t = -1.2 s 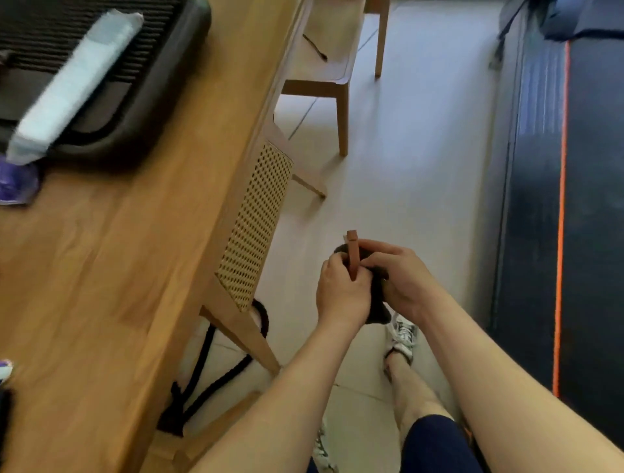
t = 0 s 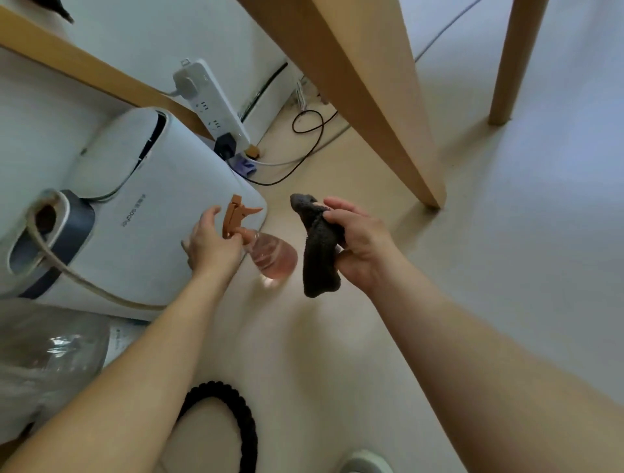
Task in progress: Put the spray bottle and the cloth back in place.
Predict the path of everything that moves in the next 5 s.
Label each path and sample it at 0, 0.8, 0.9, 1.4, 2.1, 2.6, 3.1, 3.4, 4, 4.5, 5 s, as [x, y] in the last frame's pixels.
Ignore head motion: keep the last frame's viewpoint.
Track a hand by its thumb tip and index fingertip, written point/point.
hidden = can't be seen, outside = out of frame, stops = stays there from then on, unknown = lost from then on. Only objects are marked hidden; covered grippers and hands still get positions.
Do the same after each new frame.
dark gray cloth: [320, 249] [310, 286] [317, 279] [349, 247] [306, 267] [282, 243] [334, 289] [236, 224] [173, 165] [187, 181] [315, 271]
left hand: [238, 233]/[227, 211] [302, 245]/[308, 230] [294, 235]/[301, 229] [290, 225]/[318, 226] [284, 216]/[301, 216] [249, 281]/[256, 251] [308, 280]/[312, 277] [201, 184]/[205, 179] [114, 155]/[100, 138] [138, 128]/[158, 139] [304, 273]/[304, 272]
right hand: [322, 221]/[321, 203] [291, 263]/[292, 226] [309, 252]/[302, 228] [358, 179]/[346, 194] [317, 204]/[309, 229] [334, 238]/[309, 234] [337, 241]/[312, 240] [332, 201]/[308, 179] [288, 243]/[273, 228] [271, 246]/[270, 215] [300, 230]/[313, 221]

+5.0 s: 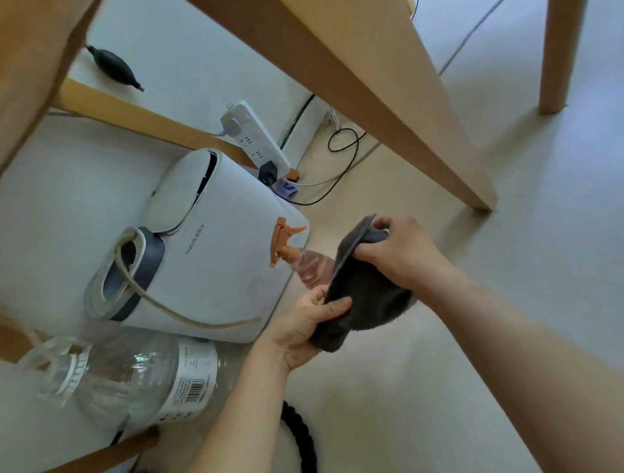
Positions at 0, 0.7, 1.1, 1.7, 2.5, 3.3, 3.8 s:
dark gray cloth: [363, 285] [385, 330] [403, 320] [404, 322] [401, 310] [349, 267] [265, 212]
left hand: [352, 287]/[352, 287] [312, 288]/[338, 293] [341, 308]/[356, 321] [352, 353]/[349, 353] [397, 317]/[397, 301] [353, 288]/[330, 264] [235, 197]/[228, 179]
right hand: [345, 246]/[357, 236] [439, 311]/[455, 316] [433, 276]/[435, 235] [464, 315]/[470, 288] [399, 319]/[386, 275] [352, 245]/[345, 232] [319, 202]/[310, 188]

